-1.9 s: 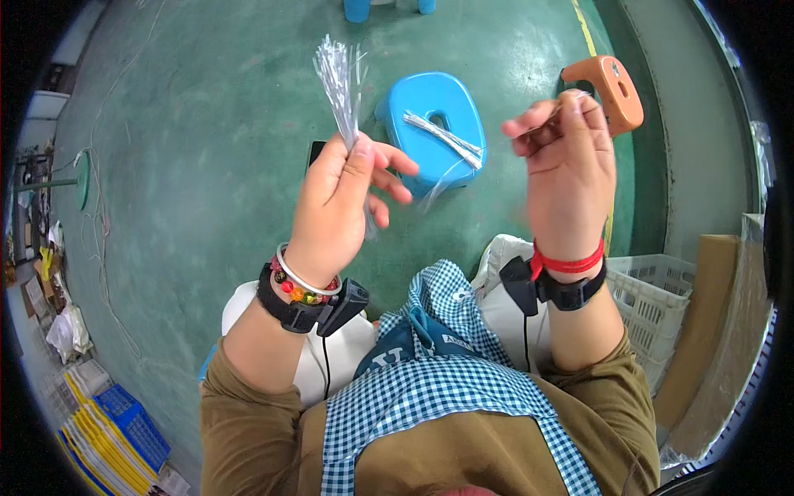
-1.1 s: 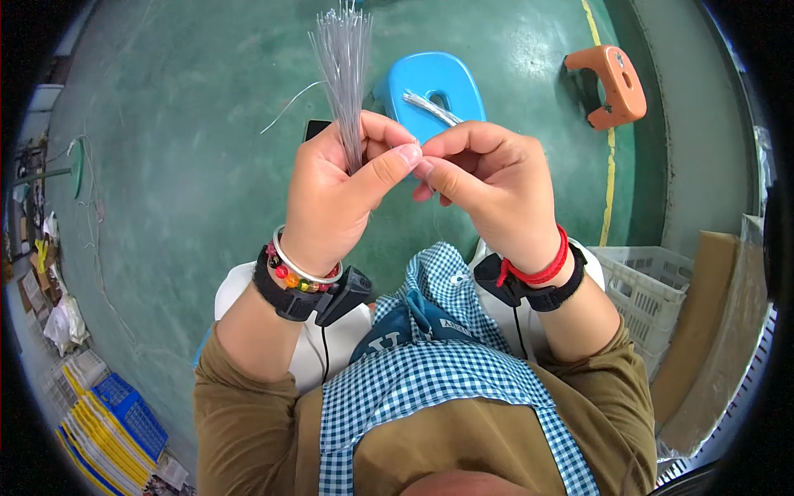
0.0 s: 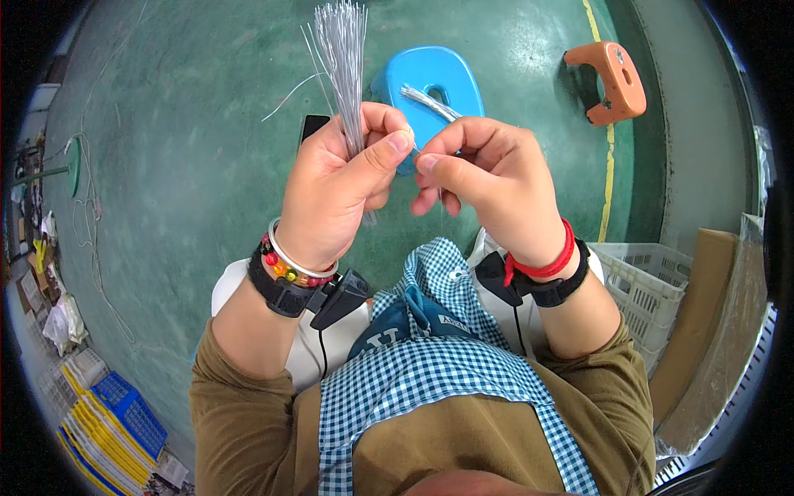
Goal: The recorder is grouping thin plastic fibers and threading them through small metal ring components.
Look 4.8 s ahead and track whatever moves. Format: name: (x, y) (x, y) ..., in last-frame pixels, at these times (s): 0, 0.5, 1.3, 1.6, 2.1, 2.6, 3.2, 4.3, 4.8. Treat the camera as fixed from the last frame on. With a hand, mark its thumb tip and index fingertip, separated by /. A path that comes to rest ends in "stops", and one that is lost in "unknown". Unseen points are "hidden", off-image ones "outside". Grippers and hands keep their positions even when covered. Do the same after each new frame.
large bundle of silver fibers: (350, 112) (331, 109) (341, 109) (347, 112) (346, 112) (345, 111) (382, 114) (370, 118) (389, 123)
thin silver fiber strand: (424, 161) (422, 162) (411, 148) (418, 158) (430, 196) (434, 191) (425, 183) (418, 191) (427, 158)
left hand: (402, 134)/(403, 134) (375, 112)/(385, 117) (389, 120)/(391, 120) (397, 130)/(398, 124) (392, 133)/(405, 138) (401, 137)/(405, 130) (426, 161)/(425, 151) (415, 151)/(413, 156) (418, 167)/(409, 163)
right hand: (427, 160)/(426, 166) (422, 160)/(423, 164) (415, 168)/(422, 145) (417, 164)/(421, 159) (435, 171)/(422, 190) (433, 152)/(421, 169) (440, 161)/(431, 142) (441, 146)/(435, 139) (439, 157)/(442, 148)

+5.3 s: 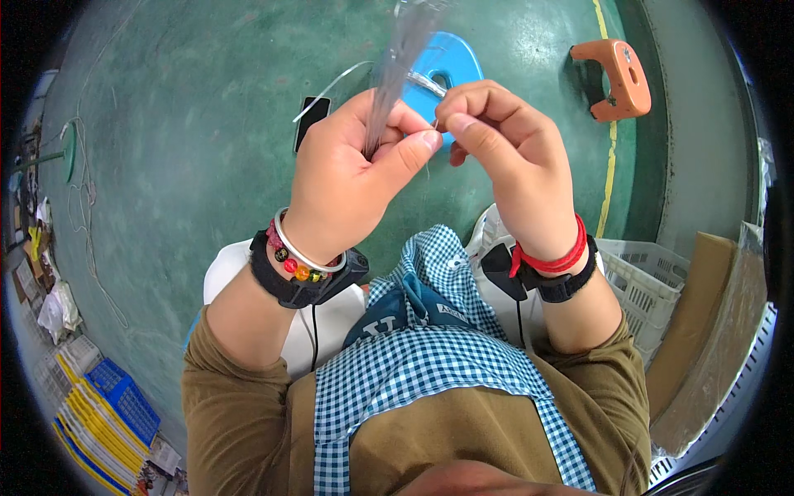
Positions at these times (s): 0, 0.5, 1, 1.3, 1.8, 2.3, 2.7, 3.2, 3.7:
thin silver fiber strand: (432, 149) (437, 149) (439, 160) (445, 175) (444, 165) (423, 190) (417, 185) (423, 188) (434, 188)
left hand: (426, 140)/(418, 136) (433, 147)/(423, 140) (428, 146)/(426, 144) (438, 148)/(426, 147) (445, 161)/(426, 156) (439, 145)/(433, 141) (431, 139)/(424, 142) (430, 148)/(419, 152) (432, 155)/(411, 160)
right hand: (458, 121)/(444, 126) (452, 128)/(447, 121) (446, 124)/(439, 123) (450, 131)/(439, 127) (450, 143)/(439, 135) (455, 123)/(442, 132) (460, 121)/(440, 121) (451, 136)/(442, 134) (451, 152)/(440, 144)

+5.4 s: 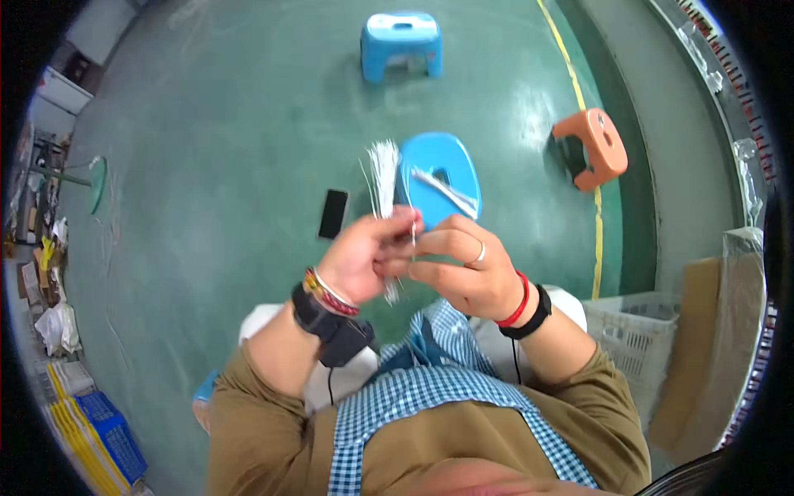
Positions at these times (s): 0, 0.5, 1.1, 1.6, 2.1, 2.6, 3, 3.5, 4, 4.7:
large bundle of silver fibers: (386, 211) (352, 199) (389, 214) (388, 220) (388, 221) (407, 224) (371, 197) (423, 214) (421, 207) (394, 186)
thin silver fiber strand: (413, 239) (400, 256) (433, 258) (433, 262) (433, 261) (442, 241) (442, 217) (460, 198) (466, 197) (448, 190)
left hand: (405, 213)/(411, 222) (383, 201)/(392, 203) (428, 250)/(426, 241) (428, 249)/(427, 241) (426, 249)/(425, 242) (429, 253)/(428, 248) (415, 229)/(414, 225) (423, 207)/(439, 225) (431, 200)/(446, 213) (415, 194)/(414, 209)
right hand: (429, 276)/(416, 265) (426, 335)/(428, 331) (444, 233)/(442, 226) (442, 234)/(439, 224) (441, 237)/(439, 226) (443, 229)/(439, 231) (478, 191)/(469, 195) (486, 172)/(483, 182) (497, 174)/(493, 182) (476, 168)/(474, 177)

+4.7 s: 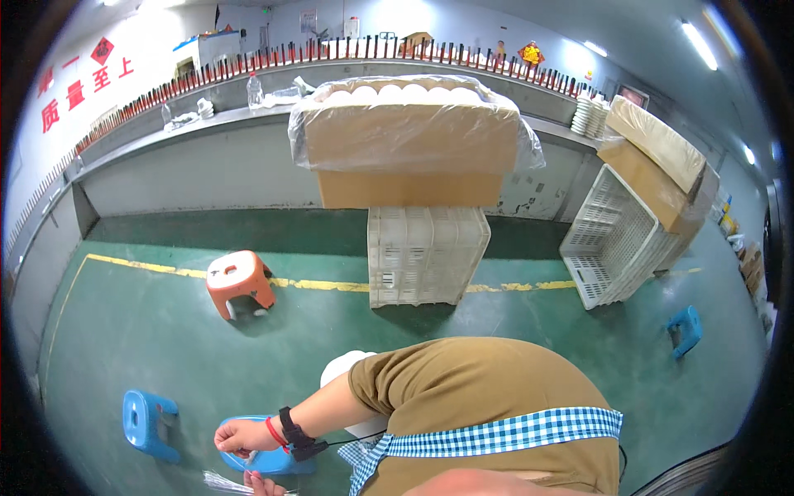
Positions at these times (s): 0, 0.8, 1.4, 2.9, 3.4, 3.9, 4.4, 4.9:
large bundle of silver fibers: (242, 489) (240, 494) outside outside outside outside outside outside
thin silver fiber strand: (239, 461) hidden hidden (236, 481) stops
left hand: (248, 477)/(258, 480) (254, 483)/(245, 475) (252, 486)/(247, 481) outside outside outside (251, 494)/outside outside
right hand: (218, 449)/(225, 450) (216, 451)/(224, 454) (216, 455)/(225, 460) (216, 463)/(221, 469) (219, 461)/(224, 465) (218, 462)/(219, 470) (218, 455)/(222, 461) (214, 456)/(218, 463)

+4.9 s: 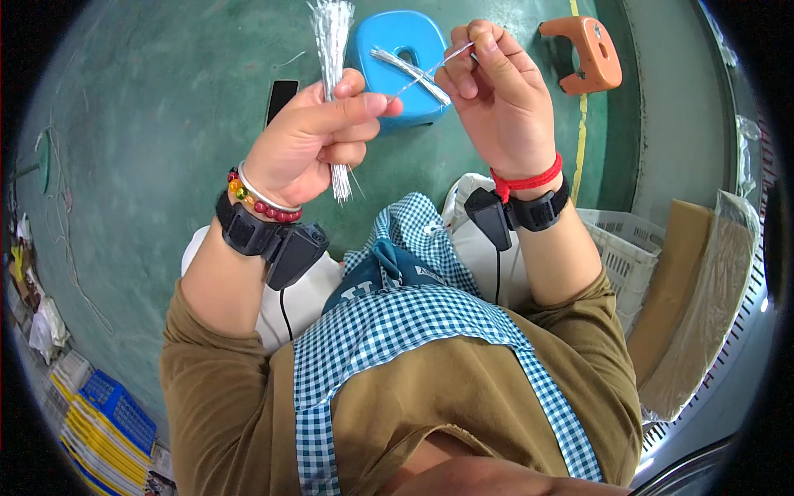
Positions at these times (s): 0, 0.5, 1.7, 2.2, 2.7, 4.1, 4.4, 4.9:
large bundle of silver fibers: (334, 93) (310, 58) (320, 95) (323, 96) (329, 100) (318, 38) (320, 42) (230, 43)
thin silver fiber strand: (433, 69) (420, 64) (429, 71) (429, 74) (432, 78) (390, 48) (370, 61) hidden
left hand: (371, 104)/(344, 92) (379, 88)/(336, 86) (376, 105)/(337, 96) (374, 106)/(339, 99) (380, 110)/(342, 101) (347, 71)/(312, 70) (328, 80)/(297, 73) (274, 51)/(238, 84)
right hand: (494, 37)/(473, 41) (473, 43)/(453, 43) (487, 38)/(466, 37) (489, 42)/(465, 42) (515, 68)/(496, 69) (462, 33)/(449, 33) (419, 55)/(412, 34) (418, 83)/(428, 87)

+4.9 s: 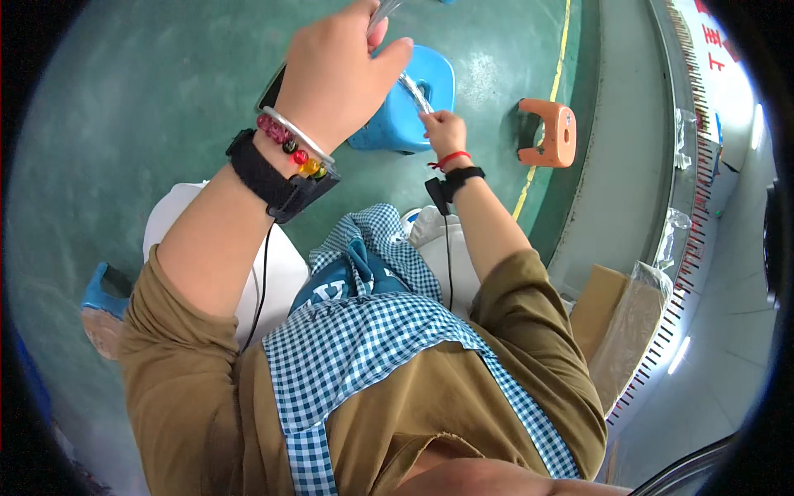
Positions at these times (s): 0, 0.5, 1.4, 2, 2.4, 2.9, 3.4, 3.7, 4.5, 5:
large bundle of silver fibers: (382, 12) (399, 19) (455, 110) (443, 105) (420, 85) (407, 83) (430, 103) stops
thin silver fiber strand: hidden hidden hidden hidden (547, 120) (492, 124) (451, 140) stops
left hand: (408, 44)/(365, 48) (425, 44)/(400, 41) (455, 125)/(458, 139) (447, 120)/(452, 132) (431, 109)/(422, 120) (435, 102)/(426, 107) (447, 133)/(445, 129) (444, 144)/(440, 140) (452, 141)/(450, 142) (451, 141)/(448, 142)
right hand: (420, 116)/(425, 122) (425, 108)/(431, 117) (469, 119)/(463, 115) (471, 116)/(462, 114) (566, 128)/(560, 118) (526, 118)/(516, 112) (465, 124)/(458, 120) (487, 121)/(481, 117) (467, 128)/(460, 120) (468, 127)/(458, 121)

